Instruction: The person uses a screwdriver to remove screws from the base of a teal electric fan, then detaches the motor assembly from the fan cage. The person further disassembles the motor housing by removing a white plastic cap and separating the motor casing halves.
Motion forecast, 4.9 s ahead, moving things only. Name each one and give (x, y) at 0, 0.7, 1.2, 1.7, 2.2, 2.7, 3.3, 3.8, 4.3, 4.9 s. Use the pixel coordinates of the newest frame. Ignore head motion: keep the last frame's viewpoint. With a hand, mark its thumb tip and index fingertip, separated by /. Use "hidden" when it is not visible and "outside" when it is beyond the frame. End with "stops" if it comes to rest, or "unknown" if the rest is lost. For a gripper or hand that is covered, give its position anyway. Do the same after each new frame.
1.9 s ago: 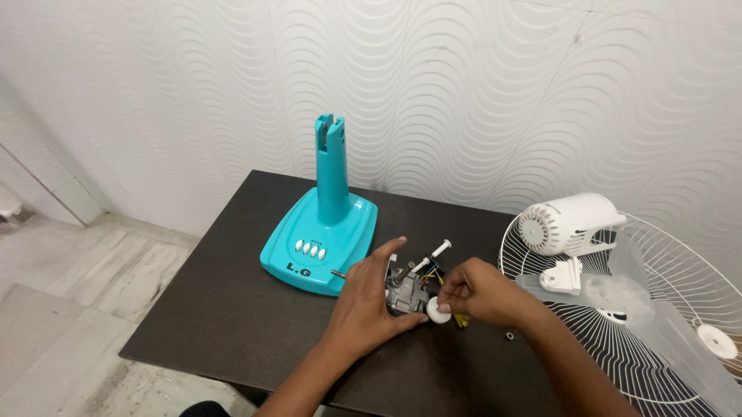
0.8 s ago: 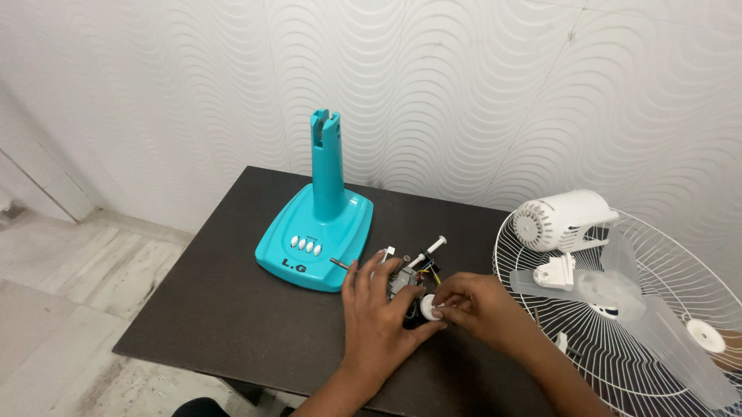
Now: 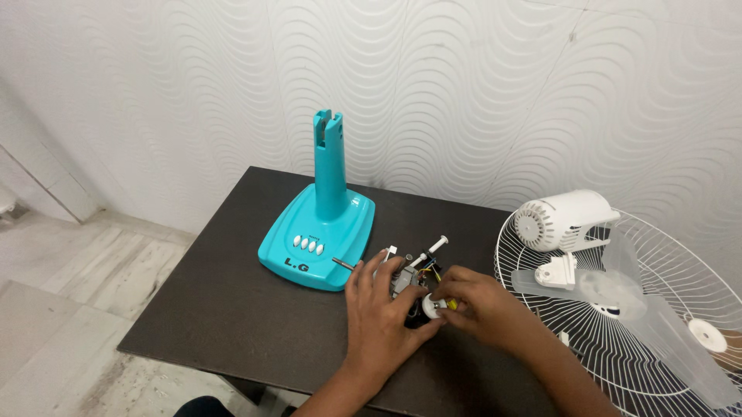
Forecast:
yellow screwdriver: (451, 302) (451, 302) (469, 269) (472, 282) (465, 288) (454, 293) (454, 291) (442, 301) (457, 299) (442, 303)
right hand: (443, 315)/(434, 300) (458, 291)/(461, 281) (473, 283)/(476, 266) (496, 290)/(489, 270) (490, 298)/(481, 274) (461, 292)/(476, 283) (462, 301)/(463, 278) (448, 301)/(469, 289) (457, 310)/(462, 285) (455, 311)/(474, 303)

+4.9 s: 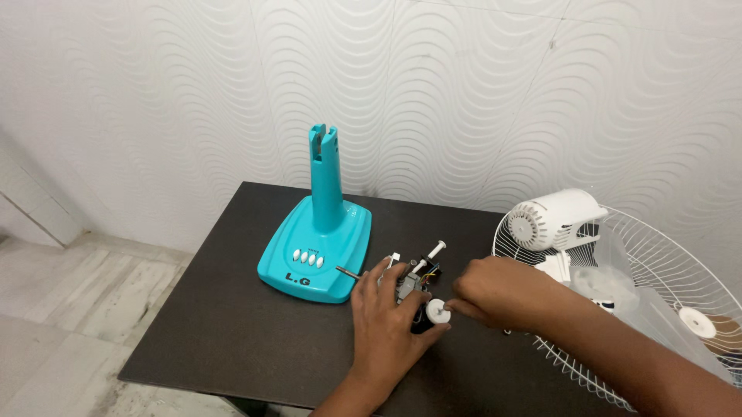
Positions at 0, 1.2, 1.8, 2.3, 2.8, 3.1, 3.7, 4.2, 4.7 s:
grey fan motor with white vented plate: (405, 290) (404, 288) (406, 294) (403, 300) (397, 300) (395, 309) (394, 327) stops
yellow screwdriver: (448, 307) (444, 305) (446, 314) (451, 327) (495, 314) (480, 323) (509, 345) stops
left hand: (444, 328)/(426, 299) (433, 325)/(422, 296) (437, 330)/(426, 303) (438, 329)/(423, 317) (419, 339)/(417, 311) (402, 340)/(408, 331) (413, 377)/(420, 367) (384, 338)/(396, 320) (390, 343)/(390, 333)
right hand: (460, 314)/(478, 305) (463, 311)/(453, 305) (464, 316)/(472, 318) (463, 334)/(463, 331) (502, 328)/(497, 315) (482, 353)/(481, 328) (423, 358)/(433, 329) (454, 320)/(454, 314) (430, 271)/(425, 257)

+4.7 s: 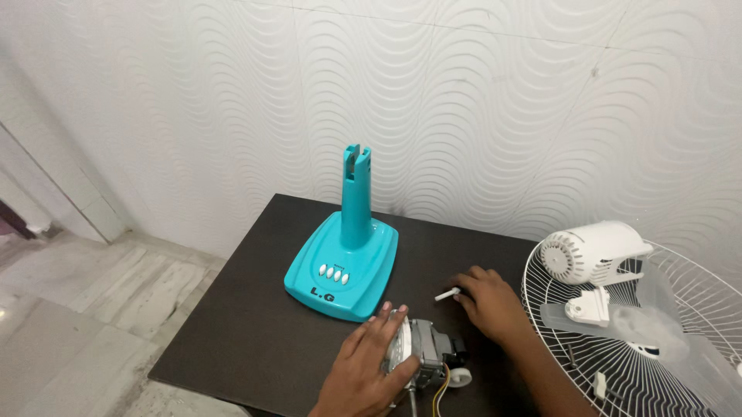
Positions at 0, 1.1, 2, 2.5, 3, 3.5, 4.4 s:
grey fan motor with white vented plate: (419, 353) (445, 319) (440, 322) (441, 329) (438, 324) (441, 324) (448, 328)
white oscillation knob with black cover: (454, 292) (558, 332) (495, 296) (486, 305) (478, 293) (478, 295) (488, 298)
left hand: (411, 370)/(411, 359) (412, 282)/(466, 301) (411, 285)/(459, 306) (415, 291)/(459, 311) (409, 289)/(455, 307) (411, 285)/(461, 311) (423, 287)/(472, 318)
right hand: (454, 296)/(450, 280) (547, 338)/(544, 307) (478, 299)/(482, 280) (476, 305)/(483, 286) (475, 311)/(489, 284) (483, 311)/(487, 277) (492, 290)/(491, 266)

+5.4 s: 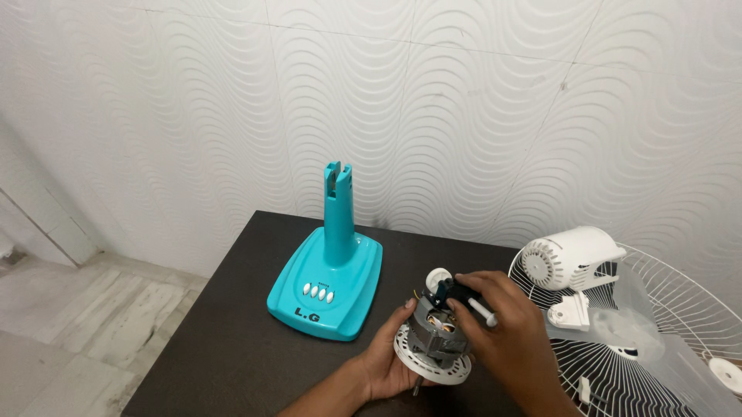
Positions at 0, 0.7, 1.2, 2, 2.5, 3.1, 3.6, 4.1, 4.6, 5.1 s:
grey fan motor with white vented plate: (435, 337) (435, 340) (436, 340) (440, 339) (450, 328) (451, 326) (444, 315) (448, 327) (455, 336) (448, 339)
white oscillation knob with black cover: (473, 303) (473, 308) (467, 305) (478, 311) (495, 303) (495, 301) (487, 301) (479, 301) (473, 301) (471, 306)
left hand: (409, 297)/(459, 327) (408, 303)/(447, 323) (409, 304)/(448, 322) (412, 308)/(446, 321) (421, 316)/(457, 324) (411, 301)/(465, 335) (400, 295)/(463, 342) (433, 341)/(445, 347) (450, 357)/(436, 320) (452, 351)/(459, 299)
right hand: (453, 306)/(460, 279) (446, 327)/(458, 289) (456, 308)/(461, 290) (459, 304)/(468, 289) (475, 305)/(486, 283) (469, 292)/(483, 279) (469, 285)/(473, 271) (477, 302)/(467, 291) (465, 300)/(459, 281) (469, 303)/(471, 285)

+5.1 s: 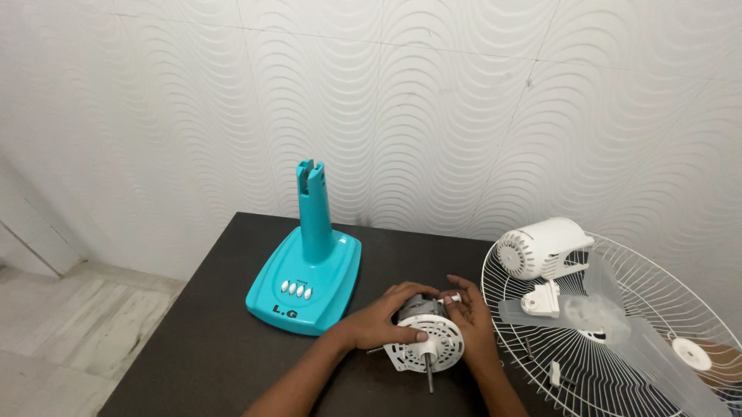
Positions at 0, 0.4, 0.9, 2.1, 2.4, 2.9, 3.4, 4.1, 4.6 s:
grey fan motor with white vented plate: (424, 331) (417, 327) (411, 307) (400, 285) (401, 283) (401, 282) (398, 280) (385, 266) (383, 264)
white oscillation knob with black cover: (449, 299) (437, 291) (441, 268) (434, 278) (435, 277) (432, 274) (427, 270) hidden hidden
white plastic neck bracket: (540, 300) (540, 300) (540, 300) (529, 292) (537, 293) (541, 296) (541, 299) (453, 331) (440, 333)
left hand: (425, 342)/(435, 292) (414, 324)/(420, 293) (388, 283)/(415, 281) (377, 270)/(423, 276) (377, 270)/(425, 276) (377, 268)/(424, 277) (375, 269)/(420, 273) (368, 265)/(404, 266) (372, 265)/(400, 263)
right hand: (446, 296)/(449, 278) (455, 295)/(450, 279) (444, 300)/(441, 281) (512, 299)/(540, 282) (525, 301)/(548, 288) (521, 305)/(558, 299) (539, 286)/(538, 288) (456, 343)/(460, 327) (440, 342)/(451, 325)

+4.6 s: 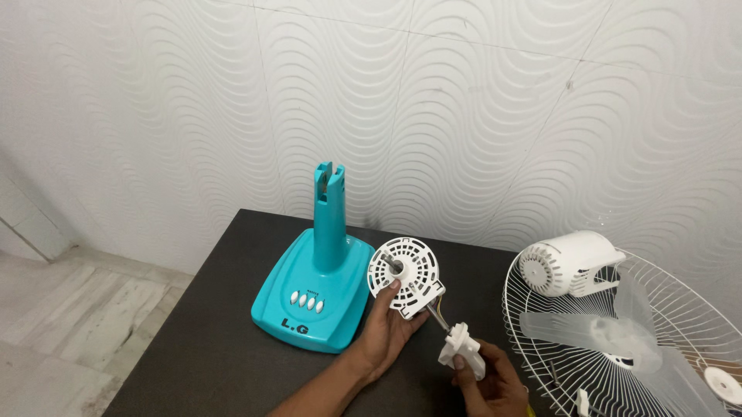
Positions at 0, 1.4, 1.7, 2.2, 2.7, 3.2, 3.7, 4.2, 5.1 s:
grey fan motor with white vented plate: (406, 278) (434, 298) (438, 303) (438, 301) (427, 314) (427, 318) (427, 312) (445, 314) (436, 329)
white plastic neck bracket: (463, 351) (438, 363) (439, 361) (455, 349) (460, 352) (465, 349) (460, 350) (471, 348) (473, 358)
left hand: (395, 280)/(423, 276) (421, 301)/(437, 295) (421, 304)/(421, 285) (428, 312)/(419, 290) (424, 339)/(429, 283) (429, 358)/(429, 290) (432, 341)/(428, 287) (451, 341)/(426, 279) (450, 365)/(395, 274)
right hand: (460, 358)/(471, 341) (446, 359)/(447, 355) (440, 363)/(446, 358) (448, 358)/(462, 348) (450, 359)/(462, 353) (457, 359)/(472, 354) (451, 357)/(473, 337) (435, 362)/(490, 318) (452, 364)/(487, 318)

